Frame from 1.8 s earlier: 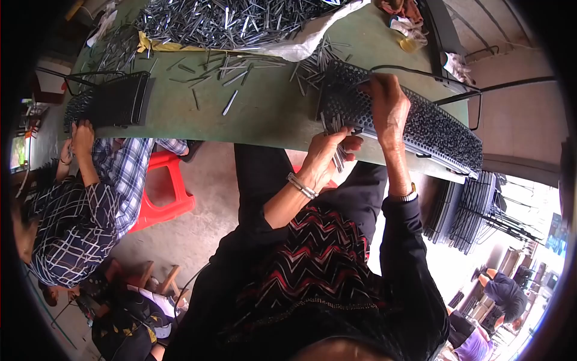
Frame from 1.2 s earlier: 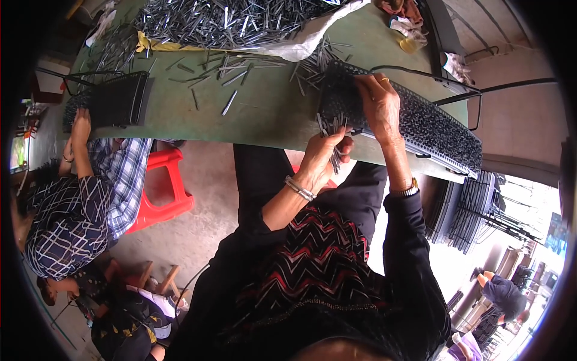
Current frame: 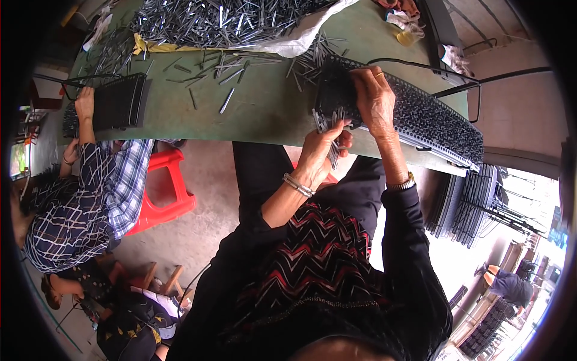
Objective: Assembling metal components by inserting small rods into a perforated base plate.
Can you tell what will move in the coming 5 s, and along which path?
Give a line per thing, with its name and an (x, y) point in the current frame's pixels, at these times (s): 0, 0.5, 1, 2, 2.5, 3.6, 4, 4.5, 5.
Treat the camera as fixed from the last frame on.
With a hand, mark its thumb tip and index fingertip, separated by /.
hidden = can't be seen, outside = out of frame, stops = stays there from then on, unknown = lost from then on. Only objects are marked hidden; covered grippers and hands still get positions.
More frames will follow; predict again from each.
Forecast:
right hand: (358, 78)/(356, 73) (355, 78)/(352, 73) (362, 93)/(360, 86) (365, 75)/(367, 73) (358, 113)/(355, 111) (384, 75)/(386, 75) (381, 74)/(382, 72) (370, 80)/(370, 74) (369, 83)/(368, 74)

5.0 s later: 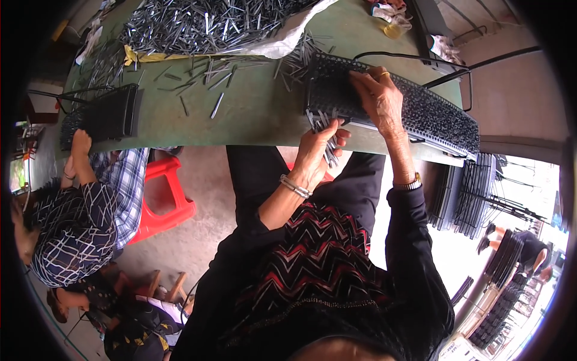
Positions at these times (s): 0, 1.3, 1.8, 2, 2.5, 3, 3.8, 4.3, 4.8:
bundle of thin metal rods: (325, 134) (314, 135) (306, 134) (302, 126) (306, 132) (316, 129) stops
left hand: (335, 120)/(341, 124) (323, 116)/(330, 119) (313, 116)/(324, 120) (313, 116)/(322, 122) (321, 121)/(329, 126) (331, 120)/(336, 131) (331, 122)/(342, 128) (335, 126)/(343, 133) (334, 123)/(342, 136)
right hand: (356, 82)/(355, 73) (347, 76)/(345, 75) (334, 70)/(332, 68) (327, 76)/(324, 72) (331, 116)/(327, 113) (353, 76)/(356, 74) (336, 80)/(337, 76) (338, 119)/(337, 118) (340, 112)/(339, 114)

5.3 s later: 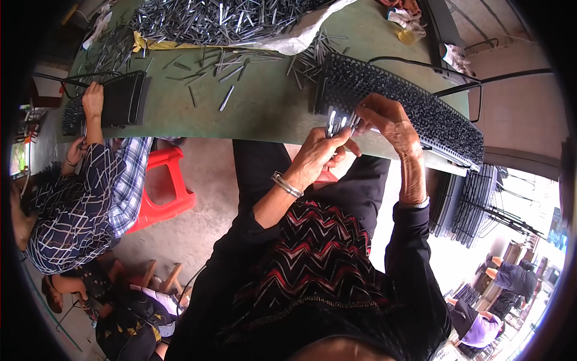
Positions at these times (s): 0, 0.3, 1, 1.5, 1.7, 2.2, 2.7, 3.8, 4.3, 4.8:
left hand: (348, 129)/(354, 144) (348, 128)/(356, 141) (347, 117)/(353, 127) (341, 116)/(348, 126) (342, 116)/(349, 126) (342, 120)/(351, 128) (343, 120)/(350, 125) (348, 123)/(353, 127) (344, 119)/(350, 124) (347, 123)/(352, 128)
right hand: (361, 111)/(358, 113) (365, 111)/(362, 110) (370, 73)/(371, 72) (360, 79)/(360, 73) (360, 82)/(360, 75) (363, 84)/(361, 78) (369, 83)/(368, 75) (366, 87)/(370, 84) (362, 85)/(368, 82) (368, 81)/(370, 77)

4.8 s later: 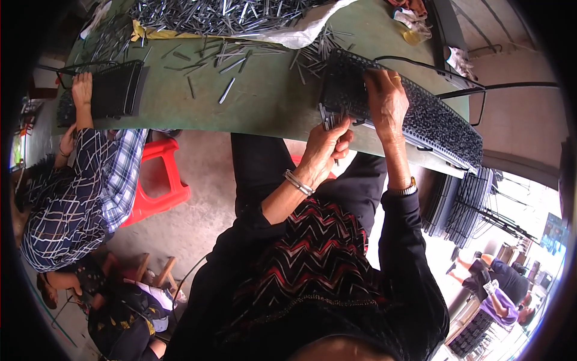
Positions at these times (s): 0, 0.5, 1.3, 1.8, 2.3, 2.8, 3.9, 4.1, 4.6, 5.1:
bundle of thin metal rods: (333, 124) (334, 124) (339, 118) (343, 121) (346, 121) (353, 115) (354, 116) (358, 115) (367, 125) (366, 122)
left hand: (347, 118)/(352, 123) (351, 118)/(356, 123) (357, 114)/(364, 122) (361, 116)/(367, 127) (359, 113)/(367, 123) (366, 115)/(367, 127) (366, 115)/(375, 124) (372, 116)/(382, 126) (381, 129)/(387, 139) (379, 129)/(386, 143)
right hand: (370, 77)/(372, 73) (377, 78)/(380, 76) (396, 89)/(397, 85) (380, 85)/(383, 82) (387, 101)/(386, 98) (390, 86)/(390, 82) (402, 85)/(403, 83) (395, 86)/(398, 82) (381, 121)/(379, 121) (382, 121)/(380, 127)

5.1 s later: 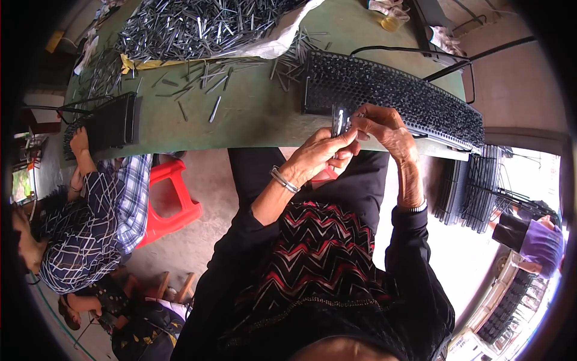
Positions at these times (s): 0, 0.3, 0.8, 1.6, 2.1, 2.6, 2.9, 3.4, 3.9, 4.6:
bundle of thin metal rods: (339, 125) (337, 124) (330, 126) (333, 127) (326, 128) (326, 133) (327, 131) (326, 128) (327, 127) (331, 124)
left hand: (353, 129)/(363, 142) (351, 127)/(360, 142) (344, 108)/(357, 122) (349, 126)/(354, 147) (341, 123)/(350, 138) (336, 125)/(344, 131) (338, 124)/(346, 136) (338, 123)/(349, 133) (343, 126)/(353, 137) (347, 120)/(358, 131)
right hand: (355, 121)/(355, 127) (356, 119)/(354, 124) (365, 120)/(364, 111) (358, 126)/(357, 128) (364, 119)/(361, 119) (385, 88)/(385, 86) (384, 89)/(384, 87) (378, 88)/(378, 88) (366, 97)/(366, 91) (387, 95)/(385, 93)

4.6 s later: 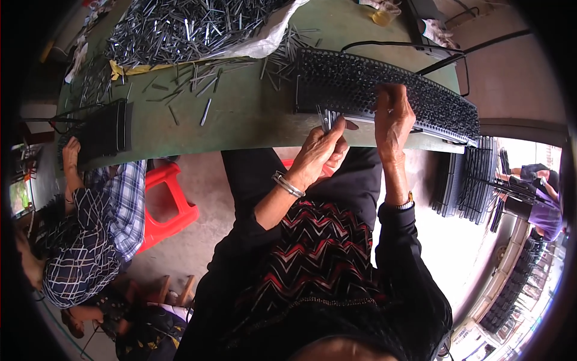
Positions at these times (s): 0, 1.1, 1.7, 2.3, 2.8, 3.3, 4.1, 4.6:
bundle of thin metal rods: (328, 123) (335, 124) (335, 127) (332, 115) (346, 115) (350, 117) stops
left hand: (344, 119)/(356, 130) (351, 125)/(354, 141) (353, 129)/(359, 141) (348, 115)/(358, 130) (362, 116)/(369, 134) (362, 118)/(367, 130) (365, 118)/(374, 132) (368, 118)/(377, 129)
right hand: (384, 91)/(382, 89) (384, 98)/(383, 95) (369, 123)/(368, 121) (373, 88)/(374, 86) (376, 107)/(377, 104) (405, 96)/(406, 94) (393, 92)/(396, 92) (382, 112)/(381, 109)

